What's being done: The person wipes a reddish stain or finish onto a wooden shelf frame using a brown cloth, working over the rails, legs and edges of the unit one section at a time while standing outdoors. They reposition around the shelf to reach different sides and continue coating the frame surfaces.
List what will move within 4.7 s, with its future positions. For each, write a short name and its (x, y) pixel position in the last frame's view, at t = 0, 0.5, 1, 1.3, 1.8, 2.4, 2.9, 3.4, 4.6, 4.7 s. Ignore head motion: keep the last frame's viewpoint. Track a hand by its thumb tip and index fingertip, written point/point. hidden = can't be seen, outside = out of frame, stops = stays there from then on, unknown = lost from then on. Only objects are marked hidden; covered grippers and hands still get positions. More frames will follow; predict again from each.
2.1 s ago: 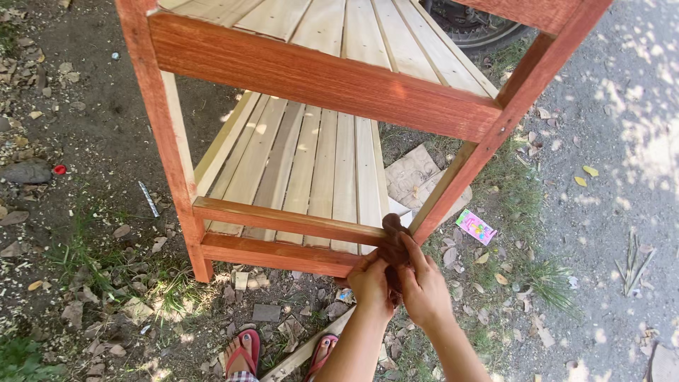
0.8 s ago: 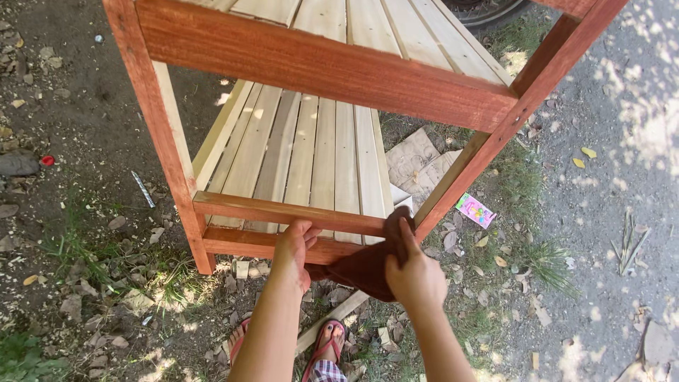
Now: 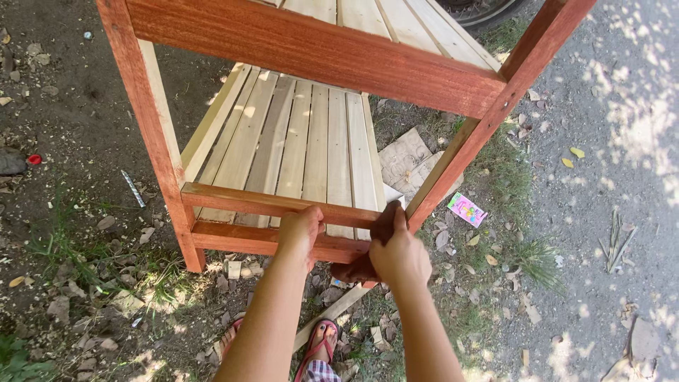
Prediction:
brown cloth: (373, 246) (372, 224) (343, 229) (340, 230) (232, 209) (225, 207) (229, 222) (241, 219) (219, 274) (218, 278)
left hand: (321, 213)/(320, 218) (309, 224)/(307, 227) (268, 228)/(272, 226) (189, 196)/(186, 181) (192, 193)/(190, 194) (193, 192)/(190, 195) (193, 197)/(187, 199) (191, 195)/(188, 196) (238, 302)/(212, 254) (220, 272)/(216, 254)
right hand: (379, 242)/(402, 205) (358, 233)/(390, 207) (321, 226)/(351, 198) (323, 222)/(354, 202) (197, 208)/(216, 178) (208, 227)/(227, 190) (232, 236)/(241, 196) (201, 220)/(217, 187) (204, 240)/(202, 222) (224, 243)/(218, 233)

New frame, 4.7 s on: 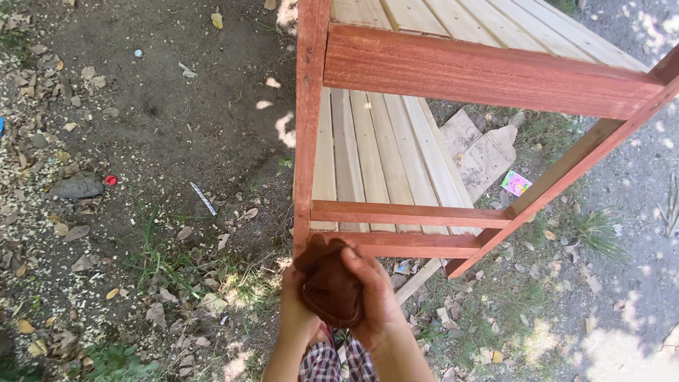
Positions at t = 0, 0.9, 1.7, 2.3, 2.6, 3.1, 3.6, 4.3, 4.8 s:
brown cloth: (331, 283) (423, 282) (313, 244) (343, 231) (352, 223) (351, 222) (353, 235) (395, 218) (318, 165)
left hand: (321, 275)/(311, 258) (432, 299)/(412, 278) (293, 244)/(288, 237) (358, 229)/(351, 225) (370, 211)/(360, 215) (368, 214)/(357, 215) (373, 231)/(361, 229) (377, 211)/(373, 209) (288, 145)/(278, 100)
right hand: (351, 254)/(335, 244) (444, 257)/(455, 238) (344, 243)/(346, 229) (434, 247)/(414, 260) (421, 238)/(398, 228) (408, 239)/(392, 231) (410, 256)/(387, 249) (386, 231)/(393, 198) (318, 127)/(317, 122)

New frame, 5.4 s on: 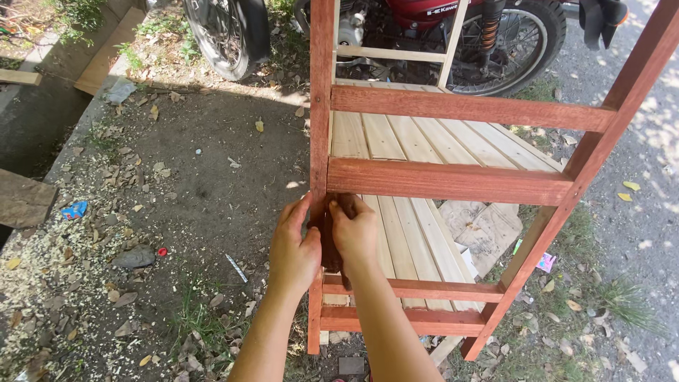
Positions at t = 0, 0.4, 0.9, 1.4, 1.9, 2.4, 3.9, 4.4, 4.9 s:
brown cloth: (332, 233) (331, 234) (336, 279) (346, 296) (370, 308) (370, 307) (509, 273) (556, 232) (534, 231)
left hand: (311, 229)/(309, 193) (306, 238)/(304, 197) (301, 246)/(304, 198) (302, 244)/(307, 195) (307, 247)/(310, 198) (313, 321)/(311, 279) (431, 325)/(430, 301) (479, 275)/(480, 248) (475, 274)/(474, 249)
right hand: (335, 207)/(335, 200) (331, 206)/(332, 194) (325, 256)/(322, 246) (330, 276)/(332, 272) (358, 289)/(346, 273) (360, 295)/(356, 268) (511, 281)/(502, 251) (544, 238)/(525, 214) (536, 236)/(524, 212)

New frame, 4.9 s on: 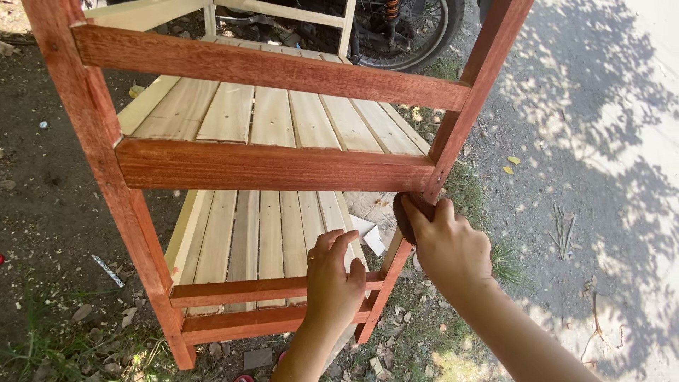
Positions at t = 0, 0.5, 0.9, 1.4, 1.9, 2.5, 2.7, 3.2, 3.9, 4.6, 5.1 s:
brown cloth: (410, 214) (400, 212) (403, 214) (414, 207) (404, 208) (391, 237) (386, 282) (398, 270) (415, 343) (192, 297) (196, 313)
left hand: (355, 262)/(355, 236) (348, 267)/(349, 242) (340, 272)/(341, 250) (349, 271)/(348, 249) (351, 277)/(352, 256) (346, 274)/(346, 255) (335, 271)/(335, 252) (326, 277)/(327, 257) (304, 286)/(303, 267) (162, 320)/(158, 300) (157, 335)/(151, 314)
right hand: (412, 220)/(402, 195) (414, 223)/(408, 198) (408, 231)/(410, 203) (415, 212)/(405, 192) (416, 218)/(413, 187) (392, 258)/(390, 226) (388, 281)/(378, 259) (404, 277)/(395, 247) (405, 332)/(405, 291) (183, 317)/(211, 267) (189, 323)/(213, 280)

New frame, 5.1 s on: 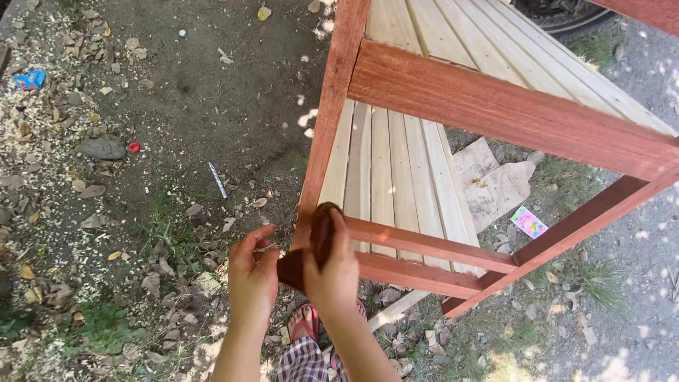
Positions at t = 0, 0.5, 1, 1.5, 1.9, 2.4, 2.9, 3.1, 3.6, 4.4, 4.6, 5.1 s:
brown cloth: (316, 242) (349, 116) (328, 226) (368, 231) (345, 158) (303, 276) (337, 234) (393, 173) (331, 238) (335, 102) outside (342, 143)
left hand: (275, 250)/(273, 230) (267, 219)/(263, 198) (277, 221)/(273, 199) (276, 221)/(273, 199) (277, 217)/(273, 195) (256, 244)/(253, 223) (273, 241)/(270, 221) (284, 224)/(282, 203) (297, 210)/(295, 187) (294, 165)/(286, 136) (307, 132)/(302, 100) (306, 25)/outside
right hand: (308, 249)/(336, 215) (346, 153)/(345, 98) (341, 237)/(315, 228) (318, 259)/(297, 248) (353, 180)/(332, 141) (314, 289)/(298, 270) (352, 264)/(334, 230) (386, 186)/(391, 141) (331, 248)/(319, 209) (344, 135)/(325, 86) outside (342, 166)/(314, 130)

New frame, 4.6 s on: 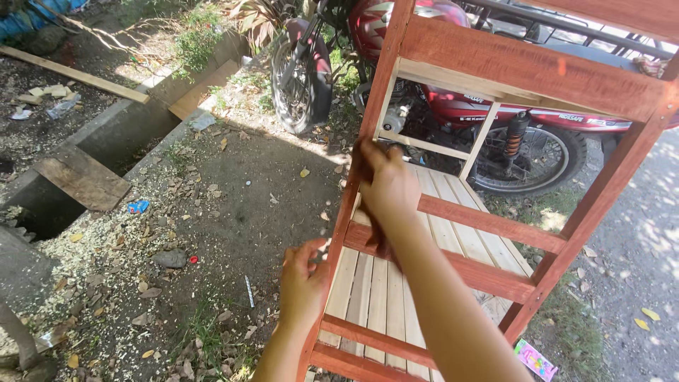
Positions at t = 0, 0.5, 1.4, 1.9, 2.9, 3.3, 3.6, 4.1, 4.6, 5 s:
brown cloth: (366, 180) (347, 270) outside (372, 136) (422, 85) (560, 128) (592, 147) (642, 96) (477, 4) (423, 6)
left hand: (324, 264)/(323, 246) (329, 213)/(328, 194) (363, 117)/(365, 97) (361, 88)/(363, 68) (383, 106)/(388, 86) (444, 132)/(451, 113) (496, 149)/(502, 128) (503, 127)/(508, 105) (399, 86)/(400, 60) (412, 42)/outside
right hand: (368, 181)/(364, 142) (346, 286)/(329, 260) outside (366, 154)/(375, 109) (421, 90)/(437, 32) (557, 125)/(597, 80) (610, 131)/(631, 130) outside (442, 19)/outside (418, 10)/outside

